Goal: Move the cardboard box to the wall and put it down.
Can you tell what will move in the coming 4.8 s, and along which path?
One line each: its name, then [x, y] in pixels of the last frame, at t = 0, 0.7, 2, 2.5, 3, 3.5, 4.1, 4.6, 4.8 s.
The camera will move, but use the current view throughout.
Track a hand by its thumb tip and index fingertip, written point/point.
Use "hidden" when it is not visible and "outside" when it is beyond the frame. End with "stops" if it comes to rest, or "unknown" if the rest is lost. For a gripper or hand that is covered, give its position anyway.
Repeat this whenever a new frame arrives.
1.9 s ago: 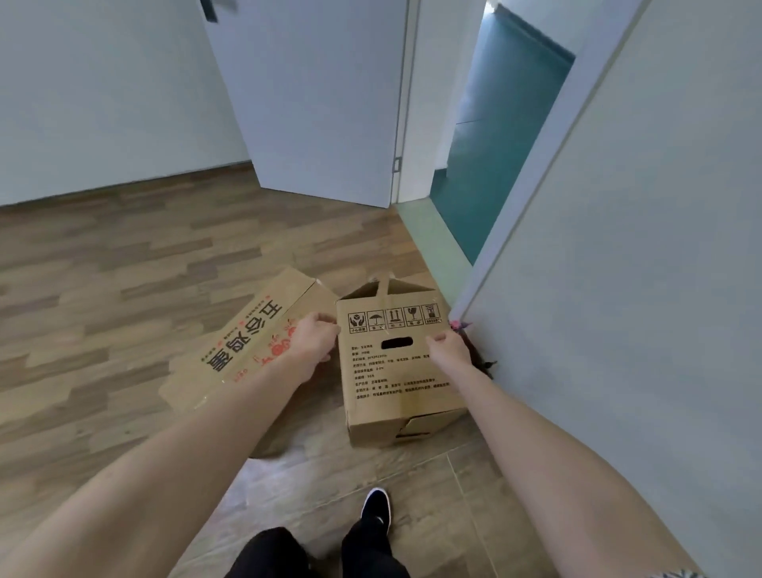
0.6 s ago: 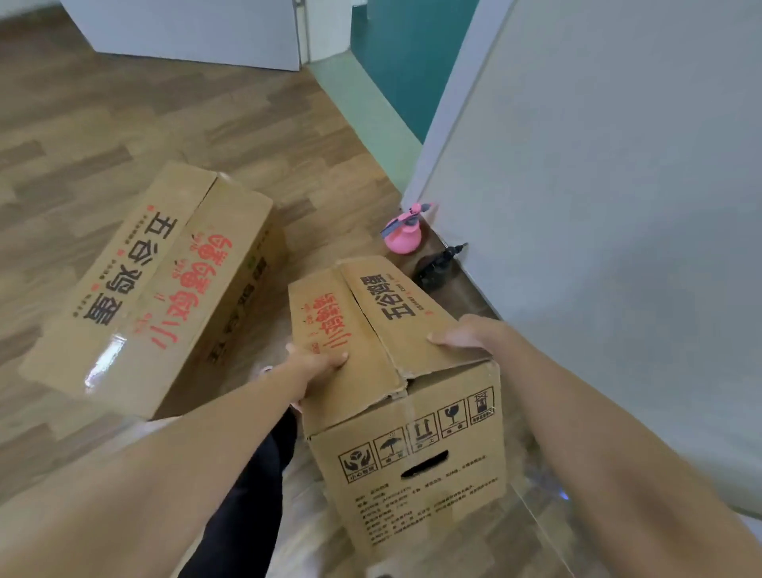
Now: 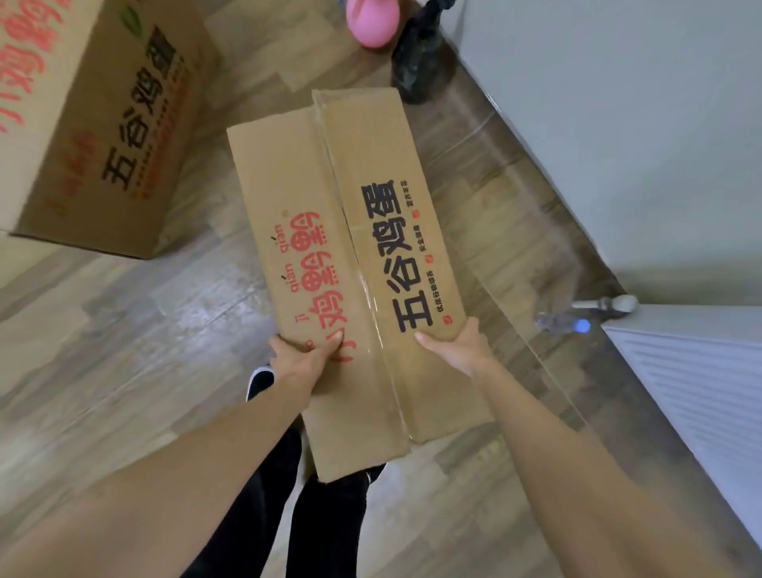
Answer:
left hand: [341, 328]/[298, 338] [310, 246]/[294, 253] unknown
right hand: [410, 335]/[458, 327] [377, 238]/[419, 233] unknown

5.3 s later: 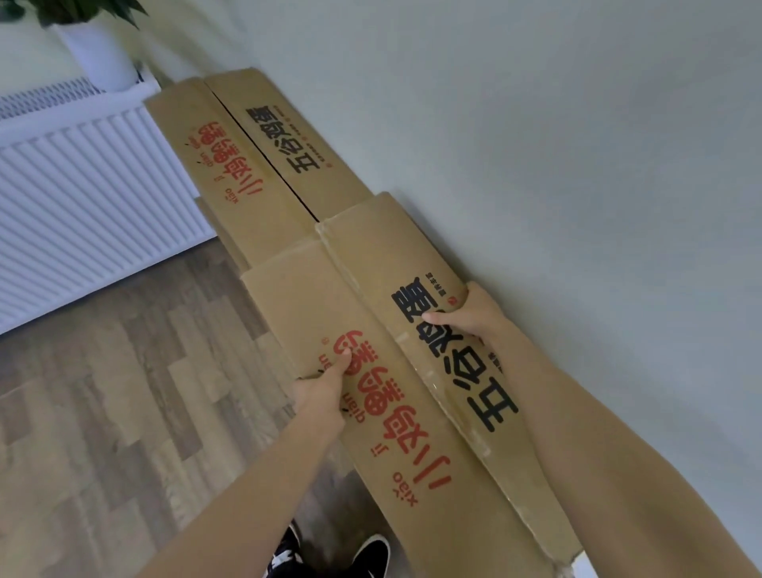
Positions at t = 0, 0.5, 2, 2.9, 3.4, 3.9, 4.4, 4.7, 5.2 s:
brown cardboard egg box: [405, 381] [406, 378] [374, 374] stops
left hand: [357, 351]/[339, 366] [357, 348]/[346, 362] outside unknown
right hand: [414, 319]/[457, 290] [414, 321]/[443, 298] [29, 565]/[60, 567] unknown

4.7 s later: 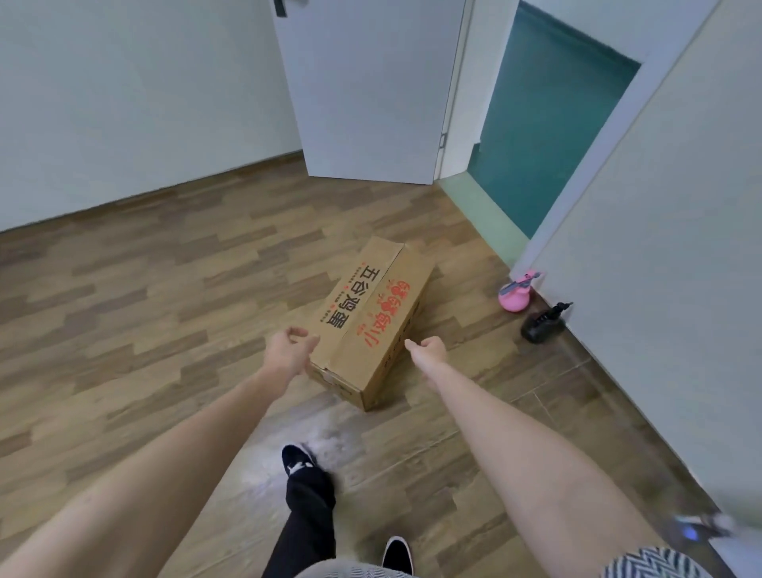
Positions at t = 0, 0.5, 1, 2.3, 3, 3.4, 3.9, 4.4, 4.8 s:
brown cardboard egg box: [369, 319] [369, 319] [371, 319] [455, 214] outside hidden hidden hidden hidden
left hand: [316, 335]/[308, 335] [347, 270]/[335, 271] [359, 288]/[343, 284] [431, 154]/[399, 153] outside unknown
right hand: [408, 342]/[421, 345] [387, 285]/[403, 290] [379, 305]/[403, 315] [480, 182]/[532, 199] unknown

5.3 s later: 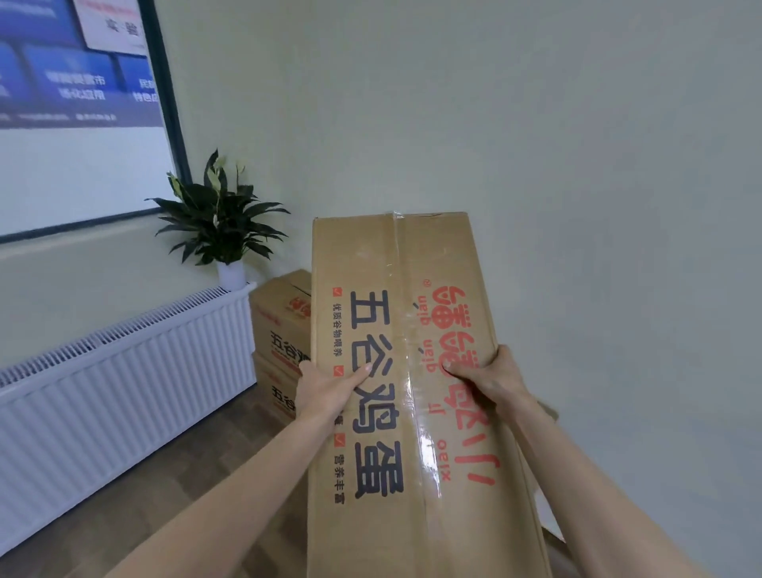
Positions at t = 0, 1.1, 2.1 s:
brown cardboard egg box: [411, 393] [335, 243] [337, 250]
left hand: [371, 363]/[327, 363] [316, 237]/[291, 254] [315, 241]/[291, 255]
right hand: [437, 364]/[475, 355] [332, 218]/[338, 222] [334, 231]/[345, 227]

